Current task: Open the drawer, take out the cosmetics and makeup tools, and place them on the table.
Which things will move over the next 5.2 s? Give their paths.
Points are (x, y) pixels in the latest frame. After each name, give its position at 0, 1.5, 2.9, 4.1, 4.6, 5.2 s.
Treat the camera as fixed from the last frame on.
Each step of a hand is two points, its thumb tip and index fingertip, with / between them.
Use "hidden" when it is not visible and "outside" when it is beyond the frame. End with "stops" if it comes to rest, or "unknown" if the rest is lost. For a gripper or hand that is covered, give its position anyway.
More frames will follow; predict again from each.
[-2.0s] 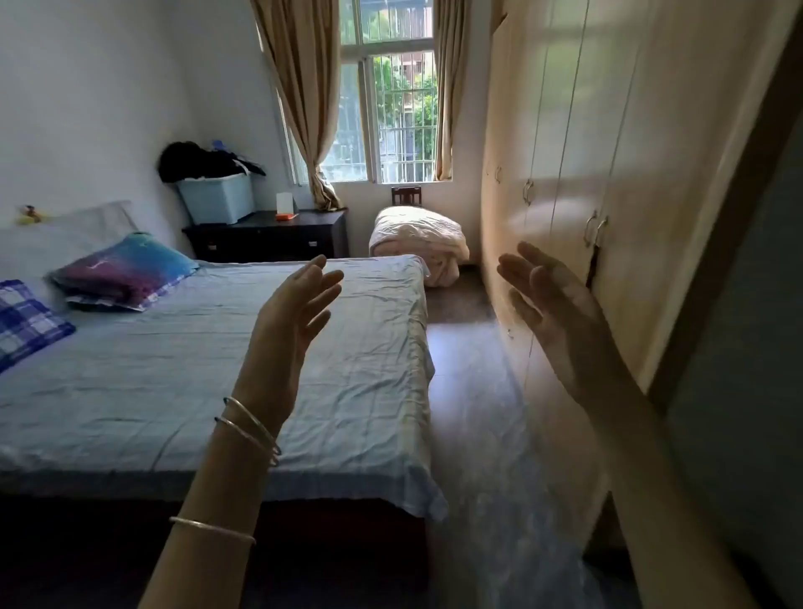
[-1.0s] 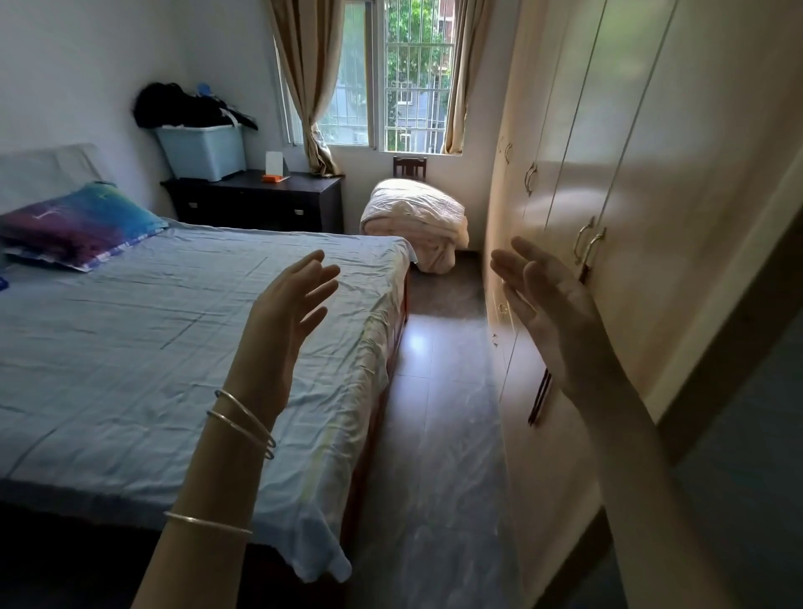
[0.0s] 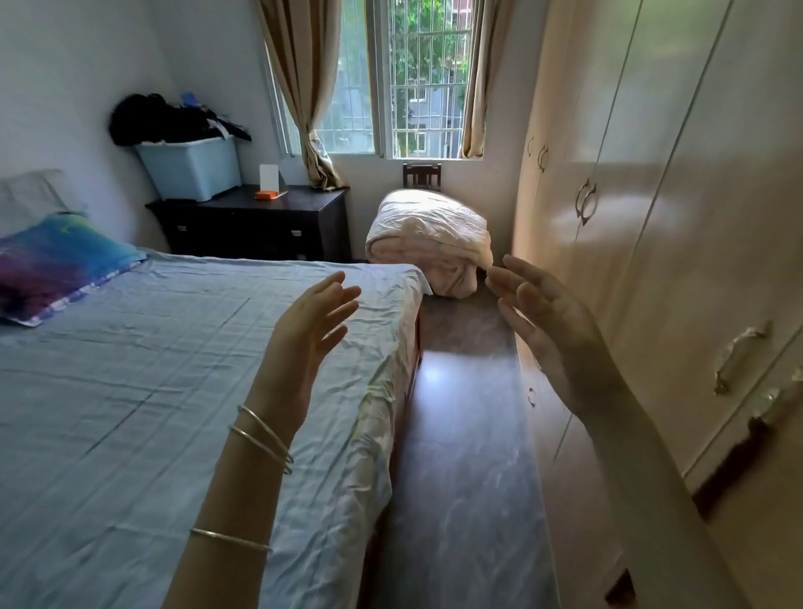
left hand: (341, 287)/(350, 267) (431, 173)/(433, 170) (450, 150)/(447, 146) (413, 141)/(408, 138) (383, 142)/(378, 140) (362, 141)/(356, 139)
right hand: (524, 292)/(496, 259) (483, 161)/(479, 162) (471, 149)/(468, 144) (429, 140)/(424, 136) (400, 135)/(392, 135) (372, 134)/(363, 135)

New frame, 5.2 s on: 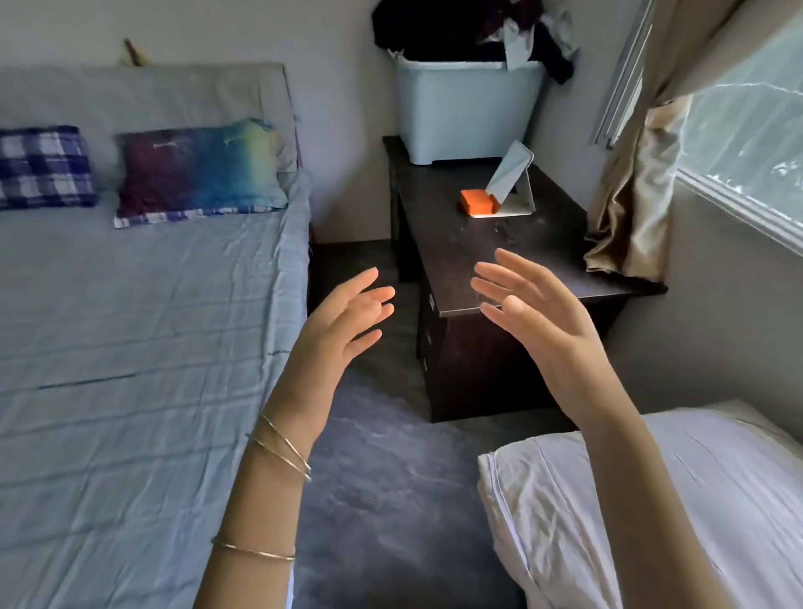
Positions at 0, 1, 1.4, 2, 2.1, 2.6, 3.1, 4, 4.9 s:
left hand: (373, 302)/(386, 265) (305, 155)/(314, 145) (314, 128)/(318, 117) (322, 101)/(324, 92) (319, 99)/(321, 91) (302, 81)/(306, 77) (320, 72)/(323, 69) (332, 67)/(337, 68) (364, 90)/(369, 94)
right hand: (496, 302)/(488, 254) (373, 159)/(372, 140) (361, 121)/(364, 113) (357, 101)/(357, 94) (352, 98)/(353, 91) (329, 84)/(330, 78) (341, 70)/(345, 70) (348, 65)/(356, 70) (372, 101)/(377, 101)

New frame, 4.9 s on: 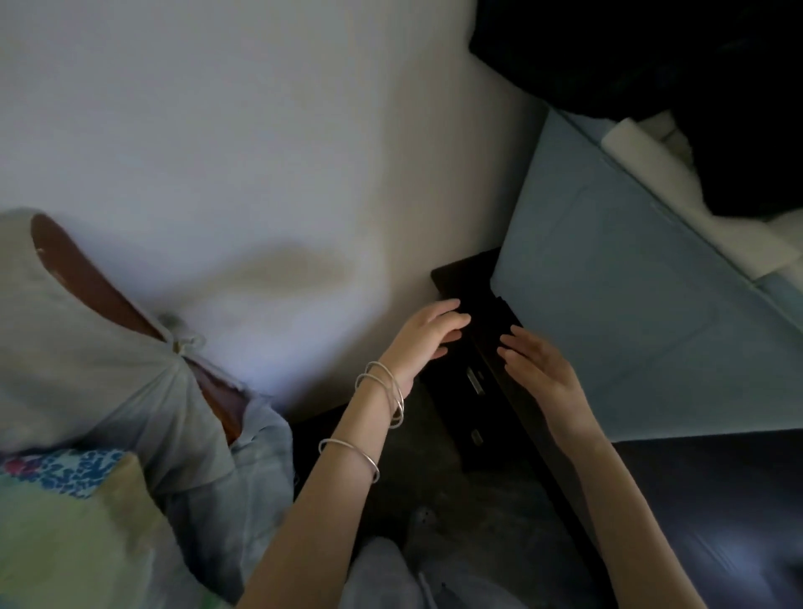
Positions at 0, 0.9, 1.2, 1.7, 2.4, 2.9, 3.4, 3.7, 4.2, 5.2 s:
dark wooden drawer: (474, 380) (474, 380) (474, 380) (474, 379) (455, 387) (425, 398) stops
clear powder jar with metallic lid: hidden hidden hidden hidden (489, 431) (489, 431) (489, 431) (477, 431) (454, 429) (649, 490)
left hand: (468, 313)/(467, 297) (452, 342)/(459, 337) (446, 367)/(451, 359) (470, 387)/(474, 387) (443, 400)/(439, 397) (404, 418)/(406, 423) (438, 393)/(439, 398) (455, 427)/(457, 427) (452, 427)/(446, 414) (642, 496)/(643, 477)
right hand: (505, 353)/(507, 325) (477, 365)/(489, 358) (462, 387)/(478, 383) (459, 384)/(475, 387) (438, 402)/(438, 397) (400, 422)/(398, 416) (448, 426)/(467, 424) (450, 427)/(477, 433) (441, 424)/(462, 418) (625, 508)/(688, 516)

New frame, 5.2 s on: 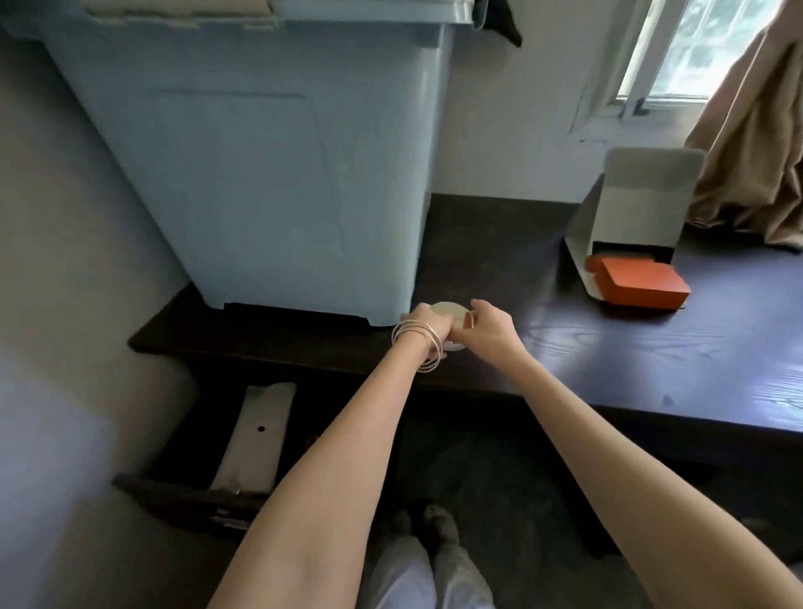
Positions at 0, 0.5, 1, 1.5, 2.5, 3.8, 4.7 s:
round gold compact with flower emblem: (324, 422) (324, 422) (324, 422) (324, 422) (315, 387) (454, 298) (454, 298)
left hand: (446, 320)/(438, 315) (436, 317)/(428, 303) (269, 473)/(277, 465) (276, 516)/(280, 517) (303, 370)/(289, 370) (297, 459)/(297, 466) (302, 500)/(297, 491)
right hand: (440, 330)/(472, 299) (446, 316)/(462, 293) (293, 499)/(294, 486) (280, 546)/(279, 522) (302, 379)/(318, 357) (301, 438)/(292, 427) (320, 462)/(313, 456)

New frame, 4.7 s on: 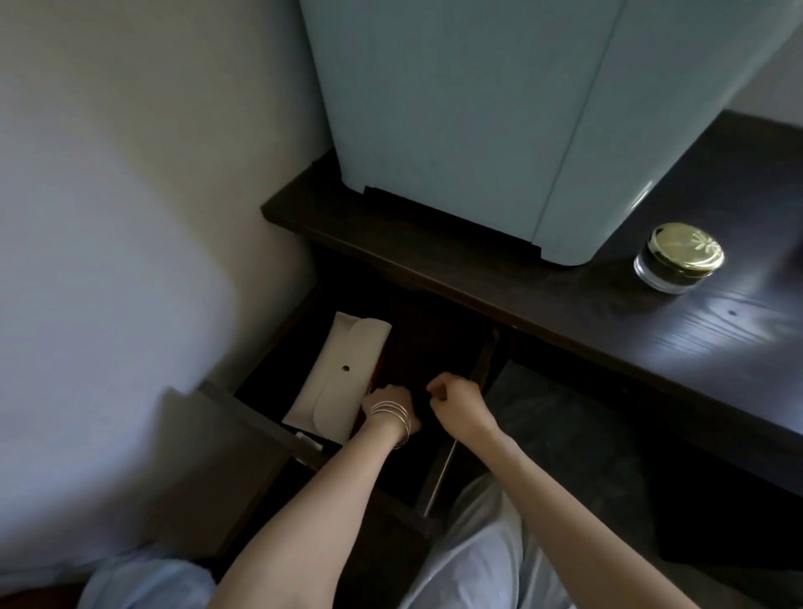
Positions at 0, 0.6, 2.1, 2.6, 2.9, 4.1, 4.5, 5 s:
black makeup pencil with clear cap: hidden (427, 372) (722, 280) stops
red makeup pencil: (378, 370) (378, 370) (378, 370) (378, 370) (390, 383) (762, 305) (703, 294) (703, 294)
left hand: (407, 422)/(400, 409) (433, 385)/(429, 386) (533, 309)/(567, 314) (361, 402)/(359, 395) (379, 400)/(374, 385) (768, 319)/(768, 334) (692, 300)/(696, 301) (394, 344)/(399, 339)
right hand: (437, 394)/(429, 385) (437, 368)/(425, 370) (625, 316)/(615, 298) (399, 423)/(392, 414) (397, 418)/(394, 405) (760, 327)/(745, 313) (750, 316)/(728, 289) (439, 373)/(426, 364)

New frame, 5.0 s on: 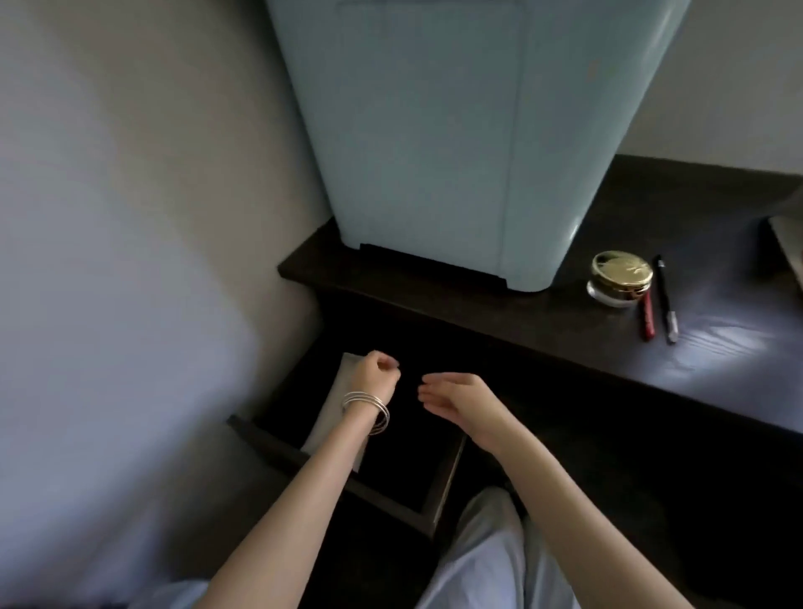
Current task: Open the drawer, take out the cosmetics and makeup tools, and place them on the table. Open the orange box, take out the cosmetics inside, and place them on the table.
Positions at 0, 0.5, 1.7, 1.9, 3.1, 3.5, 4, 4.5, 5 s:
dark wooden drawer: (358, 429) (358, 429) (358, 429) (358, 429) (365, 431) (395, 371) (408, 356) stops
white snap-button pouch: (336, 408) (356, 409) (759, 290) (741, 317) (728, 314) stops
left hand: (393, 368)/(398, 364) (355, 427)/(320, 416) (792, 307)/(721, 298) (724, 327)/(690, 317) (375, 479)/(368, 489) (418, 389)/(415, 388) (461, 369)/(465, 377) (750, 402)/(742, 384) outside
right hand: (432, 387)/(421, 382) (363, 434)/(369, 434) outside/(793, 322) (791, 340)/outside (378, 504)/(366, 522) (423, 402)/(416, 406) (457, 376)/(463, 358) (750, 414)/(742, 372) outside

